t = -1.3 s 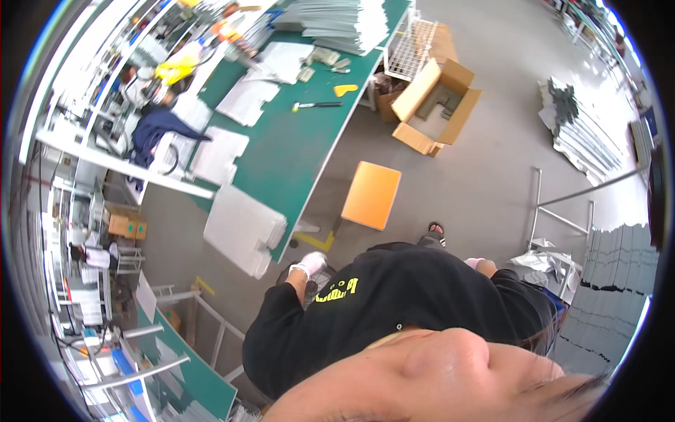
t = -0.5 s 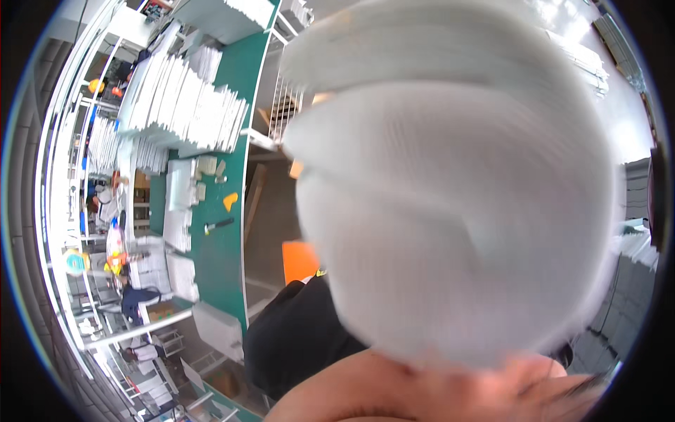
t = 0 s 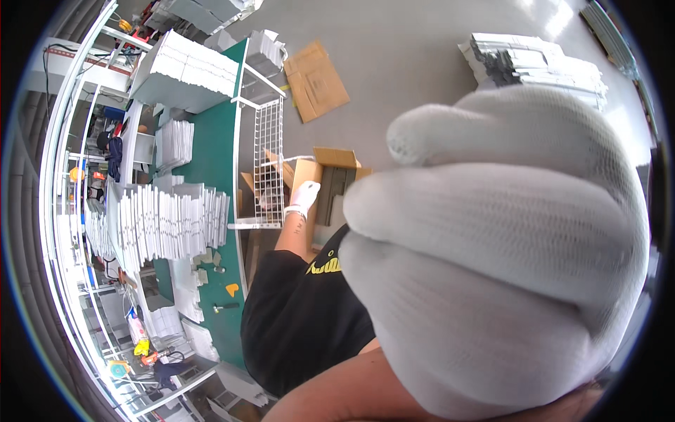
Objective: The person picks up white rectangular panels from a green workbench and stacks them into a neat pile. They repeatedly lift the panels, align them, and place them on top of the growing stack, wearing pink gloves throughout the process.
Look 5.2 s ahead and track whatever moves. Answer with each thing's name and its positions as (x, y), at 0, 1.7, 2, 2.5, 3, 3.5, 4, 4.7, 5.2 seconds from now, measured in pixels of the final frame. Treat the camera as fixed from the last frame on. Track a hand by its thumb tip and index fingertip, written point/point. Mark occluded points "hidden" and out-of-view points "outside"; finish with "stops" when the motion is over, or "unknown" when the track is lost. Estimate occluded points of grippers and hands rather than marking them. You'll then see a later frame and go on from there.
open cardboard box: (327, 192) (302, 217) stops
tall stack of mesh filter panels: (185, 74) (185, 74) (189, 110) (183, 111) (187, 96) (186, 79) (184, 65) (190, 47) (190, 47)
left hand: (320, 186)/(318, 186) (238, 121)/(242, 122) (221, 125)/(226, 126) (226, 121)/(230, 122) (228, 117)/(233, 118) (228, 110)/(233, 112) (229, 105)/(234, 107) (265, 132)/(267, 131) (204, 285)/(207, 292)
right hand: (429, 350)/(424, 347) (242, 41)/(240, 45) (244, 82)/(246, 85) (244, 84)/(245, 89) (248, 72)/(250, 77) (247, 61)/(248, 67) (242, 55)/(242, 62) (325, 58)/(328, 58) (212, 129)/(219, 135)

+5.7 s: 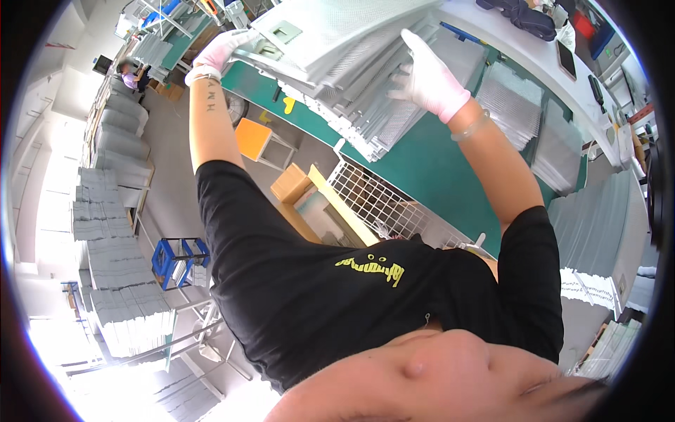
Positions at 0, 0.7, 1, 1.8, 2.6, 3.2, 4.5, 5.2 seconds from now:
bunch of white-framed mesh panels: (322, 32) (346, 29) (353, 32) (477, 135) (471, 190) (486, 206) stops
left hand: (255, 34)/(257, 36) (269, 26)/(287, 30) (262, 28)/(276, 31) (369, 182)/(355, 119) (425, 197)/(432, 179) (448, 220)/(445, 158) (467, 215)/(473, 181) (467, 210)/(474, 179)
right hand: (410, 34)/(403, 45) (394, 24)/(378, 27) (411, 28)/(393, 29) (527, 220)/(531, 161) (484, 226)/(493, 204) (492, 232)/(529, 204) (495, 236)/(531, 224) (498, 228)/(512, 219)

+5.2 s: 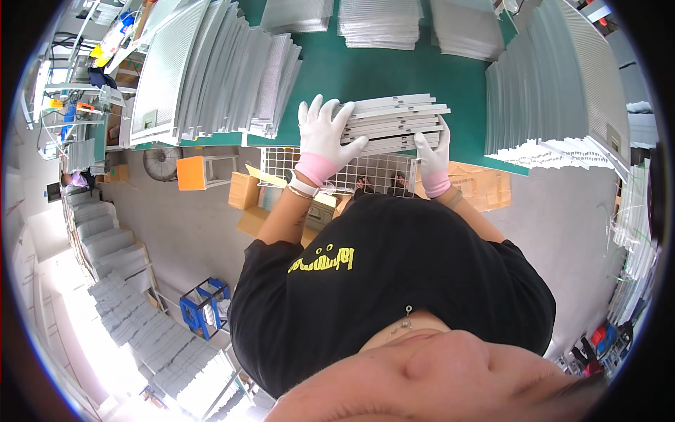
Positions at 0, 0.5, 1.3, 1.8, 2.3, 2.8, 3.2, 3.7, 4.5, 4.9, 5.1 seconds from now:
bunch of white-framed mesh panels: (388, 124) (389, 130) (384, 131) (380, 132) (379, 130) (377, 139) (380, 137) (381, 144) (377, 133) (376, 119) (377, 117)
left hand: (362, 138)/(350, 104) (364, 147)/(351, 104) (356, 131)/(348, 97) (352, 122)/(351, 104) (350, 109)/(348, 95) (356, 133)/(351, 106) (351, 123)/(341, 104) (348, 147)/(345, 108) (341, 159)/(302, 113) (348, 147)/(316, 102) (352, 141)/(346, 108)
right hand: (416, 134)/(434, 116) (417, 144)/(443, 118) (421, 142)/(448, 117) (417, 141)/(422, 117) (418, 145)/(424, 125) (419, 145)/(426, 118) (421, 143)/(430, 121) (421, 149)/(448, 121) (431, 162)/(451, 97) (419, 142)/(437, 81) (424, 144)/(437, 81)

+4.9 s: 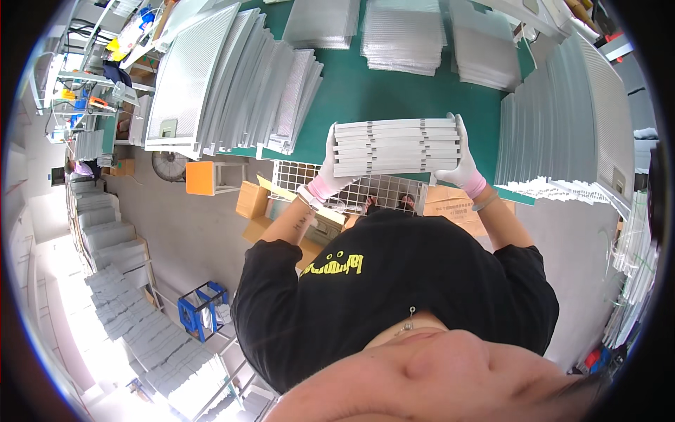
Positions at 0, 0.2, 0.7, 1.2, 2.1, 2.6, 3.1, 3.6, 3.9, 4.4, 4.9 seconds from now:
bunch of white-framed mesh panels: (395, 147) (395, 142) (401, 155) (398, 160) (397, 166) (395, 171) (395, 173) (400, 154) (401, 151) (396, 130) (467, 128)
left hand: (365, 172)/(337, 125) (369, 166)/(366, 134) (369, 172)/(360, 132) (365, 183)/(347, 140) (370, 177)/(367, 157) (360, 166)/(367, 157) (360, 188)/(370, 179) (363, 175)/(365, 148) (358, 180)/(360, 161) (363, 176)/(364, 166) (424, 167)/(421, 139)
right hand: (435, 173)/(456, 113) (439, 175)/(457, 113) (444, 180)/(453, 128) (431, 173)/(450, 131) (433, 175)/(441, 140) (429, 181)/(441, 140) (430, 183)/(446, 140) (427, 184)/(426, 153) (429, 187)/(428, 161) (421, 182)/(422, 160) (475, 184)/(481, 168)

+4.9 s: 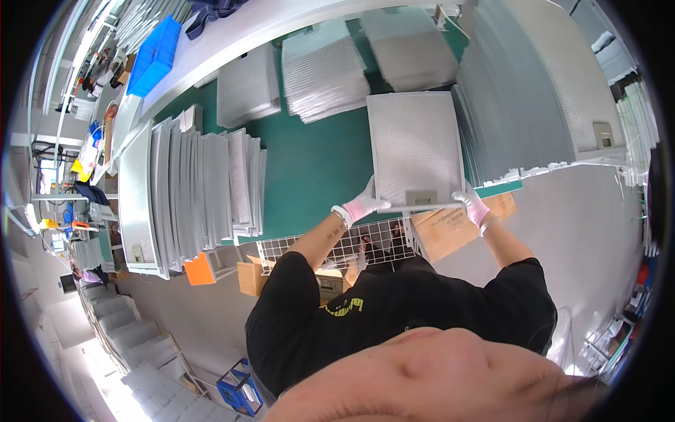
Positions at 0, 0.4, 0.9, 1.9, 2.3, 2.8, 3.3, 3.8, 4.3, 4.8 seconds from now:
bunch of white-framed mesh panels: (416, 150) (425, 147) (423, 145) (388, 173) stops
bunch of white-framed mesh panels: (139, 200) (139, 200) (139, 200) (151, 200) (134, 207) (238, 189) (315, 221) (300, 210) (301, 213) (296, 223)
left hand: (390, 204)/(381, 174) (400, 198)/(390, 174) (400, 193)/(374, 168) (138, 234)/(146, 230) (126, 253)/(131, 244) (248, 282)/(215, 258) (265, 212)/(277, 208) (271, 242)/(238, 206) (255, 220)/(259, 201) (251, 218)/(259, 208)
right hand: (452, 196)/(453, 175) (458, 184)/(455, 173) (461, 178)/(465, 179) (164, 212)/(169, 204) (157, 214)/(162, 178) (341, 242)/(312, 204) (360, 182)/(349, 174) (344, 202)/(356, 155) (341, 206)/(343, 161) (346, 221)/(335, 199)

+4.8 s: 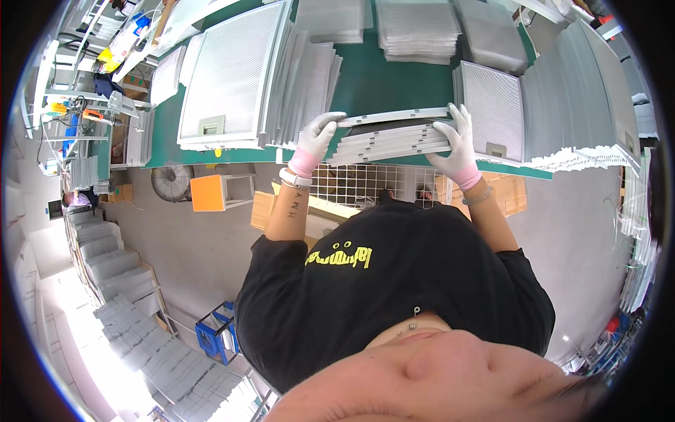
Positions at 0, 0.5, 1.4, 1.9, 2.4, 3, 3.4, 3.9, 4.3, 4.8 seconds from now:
bunch of white-framed mesh panels: (390, 136) (391, 143) (387, 122) (392, 129) (396, 132) (390, 135) (383, 142) (463, 115) (488, 106) (488, 109)
left hand: (334, 123)/(344, 115) (350, 147)/(361, 138) (352, 145)/(325, 99) (359, 155)/(358, 129) (361, 151)/(362, 139) (362, 154)/(340, 115) (342, 141)/(349, 137) (428, 133)/(432, 134) (462, 114)/(460, 114) (464, 125)/(451, 114)
right hand: (432, 150)/(436, 123) (429, 155)/(438, 129) (418, 135)/(444, 92) (423, 138)/(443, 99) (425, 143)/(442, 106) (419, 140)/(432, 106) (416, 140)/(415, 119) (507, 144)/(504, 137) (524, 156)/(521, 154) (516, 154)/(520, 155)

